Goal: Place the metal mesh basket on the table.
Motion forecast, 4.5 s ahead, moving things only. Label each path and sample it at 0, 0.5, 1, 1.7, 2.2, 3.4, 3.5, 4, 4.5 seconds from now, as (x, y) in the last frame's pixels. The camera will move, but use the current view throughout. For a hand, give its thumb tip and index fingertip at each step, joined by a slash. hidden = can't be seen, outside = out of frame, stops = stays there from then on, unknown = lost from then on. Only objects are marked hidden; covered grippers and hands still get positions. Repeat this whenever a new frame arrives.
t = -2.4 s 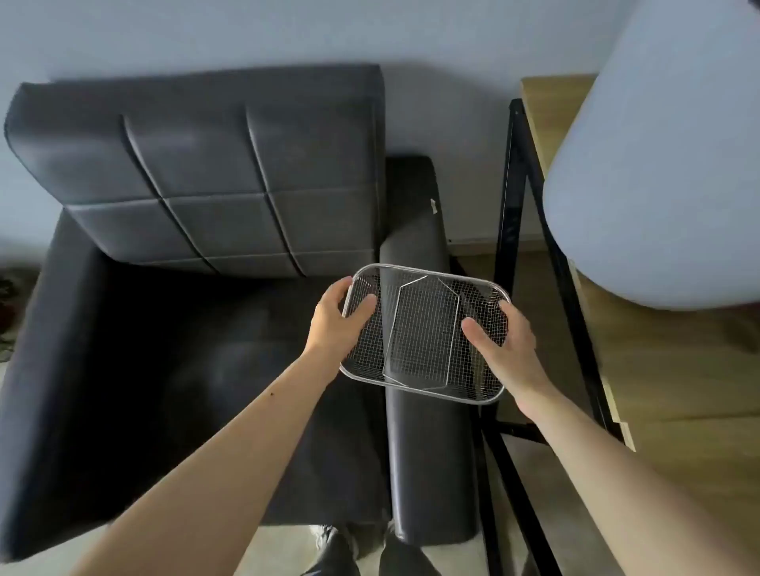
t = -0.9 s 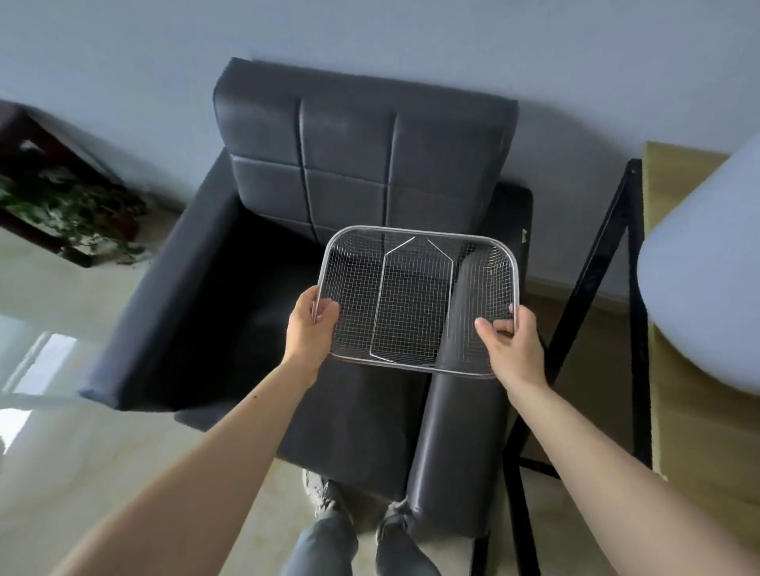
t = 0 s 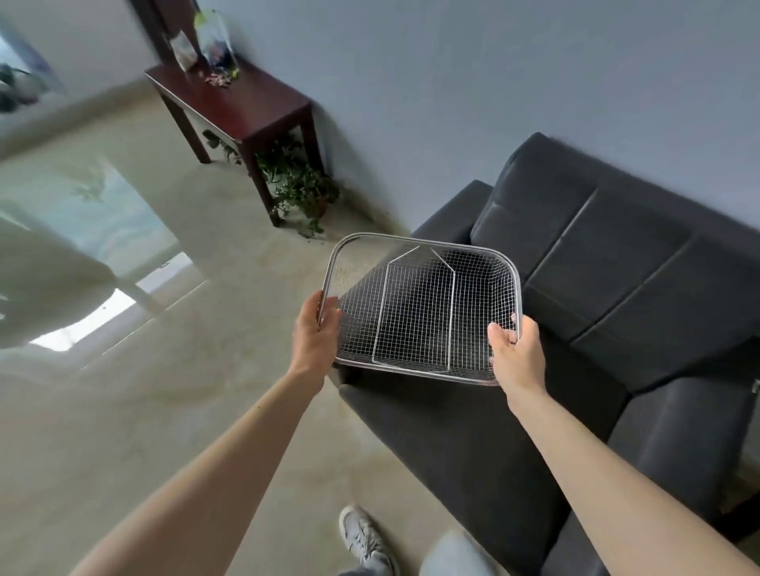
metal mesh basket: (420, 310) (315, 251) (235, 188) (168, 130) (158, 76) (204, 67) (212, 72) (236, 92) (244, 98)
left hand: (336, 308)/(335, 294) (239, 266)/(236, 254) (165, 201)/(163, 190) (104, 131)/(105, 126) (101, 76)/(102, 72) (167, 57)/(170, 58) (177, 62)/(179, 62) (203, 85)/(205, 85) (213, 92)/(213, 90)
right hand: (493, 323)/(507, 318) (375, 249)/(388, 249) (288, 178)/(314, 173) (213, 128)/(229, 132) (196, 74)/(213, 78) (228, 67)/(238, 73) (235, 73)/(244, 79) (256, 94)/(265, 98) (263, 101)/(273, 104)

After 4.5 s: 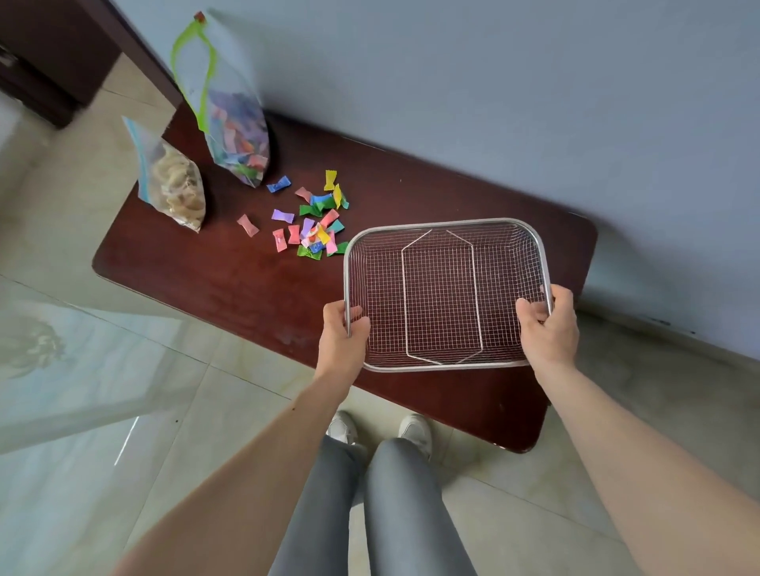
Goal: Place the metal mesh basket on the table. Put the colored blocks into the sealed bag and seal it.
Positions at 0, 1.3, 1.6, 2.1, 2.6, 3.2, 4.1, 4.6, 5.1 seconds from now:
clear bag with green zipper: (229, 113) (229, 113) (229, 113) (229, 113) (228, 107) (256, 129) (258, 130) (245, 118) (248, 126)
bunch of small colored blocks: (311, 220) (311, 220) (311, 220) (311, 220) (311, 220) (316, 214) (267, 99) (220, 40) (182, 81)
left hand: (363, 318)/(354, 306) (160, 233)/(156, 219) (126, 155)/(129, 147) (182, 75)/(157, 67) (187, 74)/(188, 68) (196, 95)/(213, 83) (195, 93)/(221, 98) (187, 77)/(208, 87) (183, 67)/(206, 65)
right hand: (520, 299)/(537, 290) (301, 226)/(337, 205) (258, 208)/(289, 191) (277, 204)/(312, 182) (293, 208)/(344, 195) (304, 197)/(323, 191) (274, 74)/(274, 74) (220, 7)/(227, 18) (225, 36)/(200, 41)

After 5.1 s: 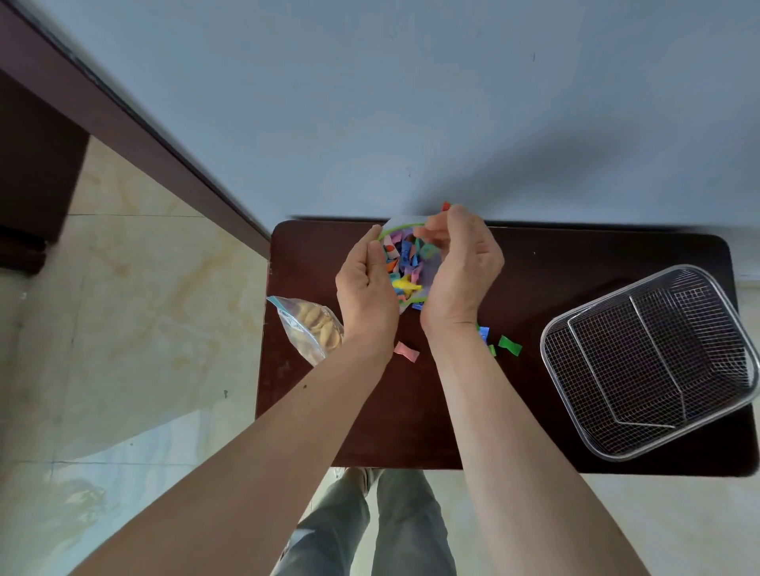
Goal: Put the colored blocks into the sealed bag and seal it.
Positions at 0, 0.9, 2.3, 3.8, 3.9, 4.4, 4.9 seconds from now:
clear bag with green zipper: (406, 262) (401, 255) (395, 252) (416, 273) (415, 272) stops
bunch of small colored blocks: (411, 271) (411, 271) (449, 308) (457, 256) (460, 260) (479, 334) (479, 334)
left hand: (372, 243)/(377, 227) (364, 237)/(365, 226) (359, 242)/(366, 229) (385, 266)/(387, 251) (383, 266)/(385, 251) (387, 260)/(389, 244) (382, 253)/(386, 236)
right hand: (451, 212)/(430, 228) (414, 344)/(491, 321) (421, 305)/(429, 302) (451, 235)/(450, 232) (449, 239)/(444, 233) (495, 222)/(428, 212) (515, 223)/(491, 214)

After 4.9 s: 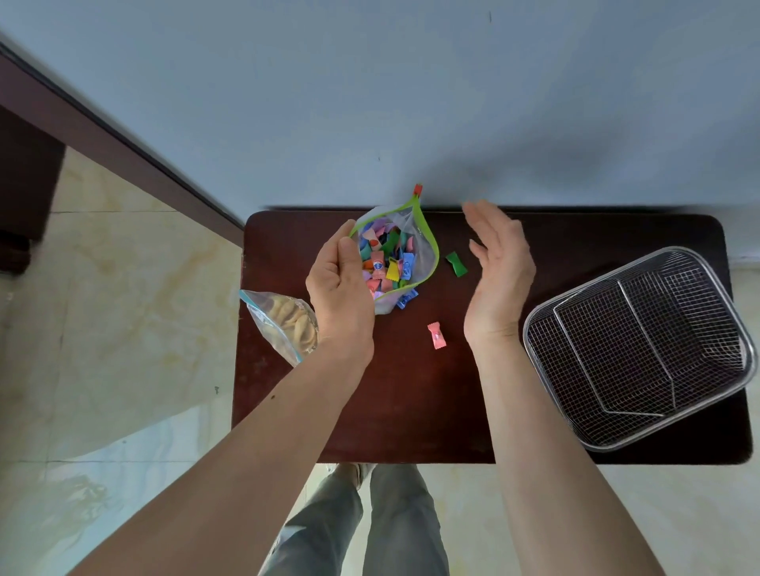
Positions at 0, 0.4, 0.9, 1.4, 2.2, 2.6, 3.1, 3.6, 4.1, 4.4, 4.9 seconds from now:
clear bag with green zipper: (391, 255) (388, 250) (368, 242) (366, 246) (402, 266) (401, 268) (393, 263) (385, 274) (402, 276) (404, 280) (403, 254)
bunch of small colored blocks: (436, 321) (436, 321) (414, 296) (419, 315) (458, 230) (398, 275) hidden hidden hidden hidden hidden
left hand: (345, 241)/(352, 224) (336, 233)/(349, 217) (311, 225)/(323, 213) (311, 230)/(322, 215) (361, 261)/(374, 244) (359, 264)/(370, 245) (364, 237)/(365, 230) (380, 187)/(386, 176) (398, 185)/(412, 187) (398, 187)/(410, 195) (360, 178)/(367, 173)
right hand: (487, 205)/(463, 198) (450, 263)/(446, 250) (393, 304)/(404, 282) (409, 291)/(425, 316) (530, 163)/(477, 227) (498, 190)/(427, 222) (428, 198)/(428, 214) (407, 191)/(412, 197) (413, 189)/(410, 189) (415, 192)/(407, 200) (430, 228)/(420, 235)

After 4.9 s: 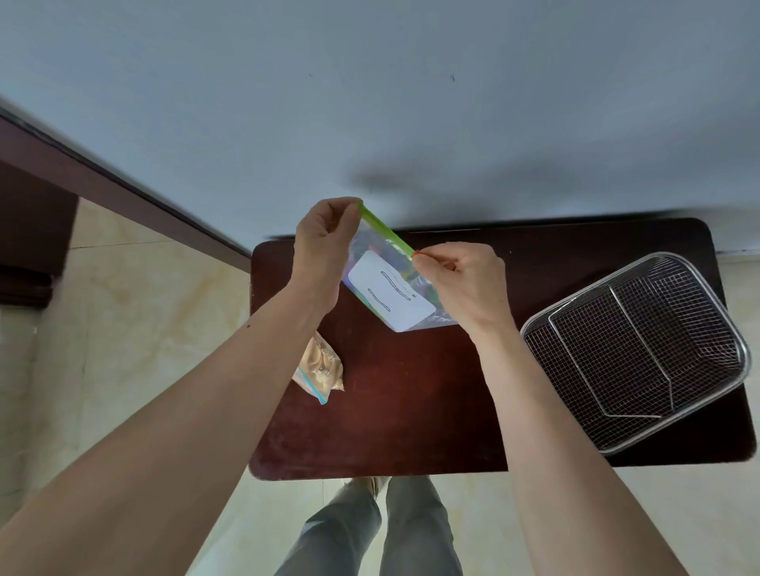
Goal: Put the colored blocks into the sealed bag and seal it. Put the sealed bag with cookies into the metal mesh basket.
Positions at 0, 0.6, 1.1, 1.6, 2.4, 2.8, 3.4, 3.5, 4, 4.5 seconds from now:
clear bag with green zipper: (397, 279) (406, 288) (406, 272) (418, 271) (645, 308) (671, 314) (631, 320) stops
left hand: (353, 212)/(360, 207) (396, 239)/(397, 244) (381, 228)/(385, 232) (397, 237)/(400, 240) (657, 297)/(669, 286) (690, 312)/(694, 300) (654, 311)/(662, 302) (655, 309)/(660, 300) (560, 310)/(563, 299) (326, 341)/(327, 329)
right hand: (419, 255)/(411, 261) (415, 249)/(411, 253) (478, 255)/(473, 258) (491, 259)/(492, 259) outside outside (745, 262)/(741, 246) (749, 263)/(744, 243) (633, 263)/(634, 243) (378, 328)/(385, 302)

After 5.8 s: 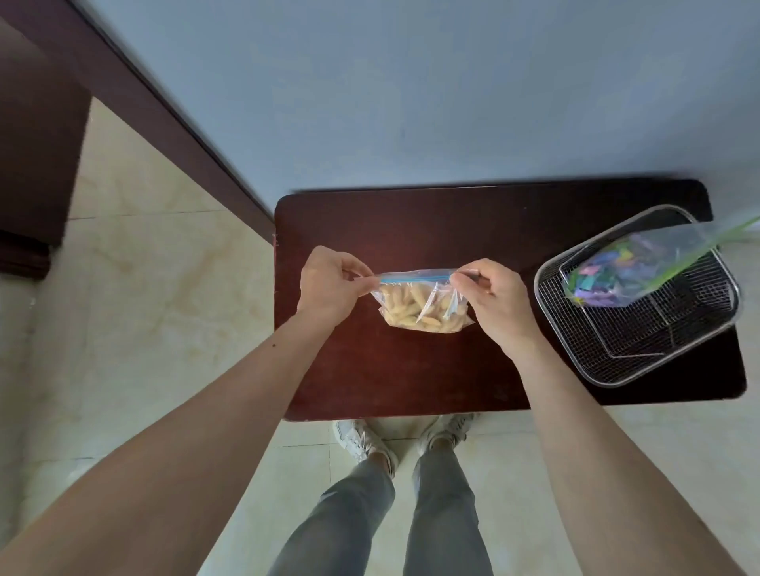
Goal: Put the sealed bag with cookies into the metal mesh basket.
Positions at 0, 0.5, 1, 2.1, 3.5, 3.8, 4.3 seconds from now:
metal mesh basket: (635, 297) (635, 297) (635, 297) (635, 292) (566, 284) (550, 279) (515, 248)
blue-zip bag of cookies: (422, 300) (563, 333) (693, 329) (570, 305) stops
left hand: (378, 280)/(372, 278) (523, 314)/(520, 316) (645, 330)/(656, 326) (615, 351)/(566, 336) (503, 346)/(495, 322) (487, 339)/(485, 314) (448, 305)/(445, 277)
right hand: (455, 277)/(452, 280) (608, 308)/(607, 311) (741, 294)/(739, 303) (722, 296)/(738, 284) (662, 307)/(651, 309) (645, 305)/(633, 307) (603, 279)/(597, 283)

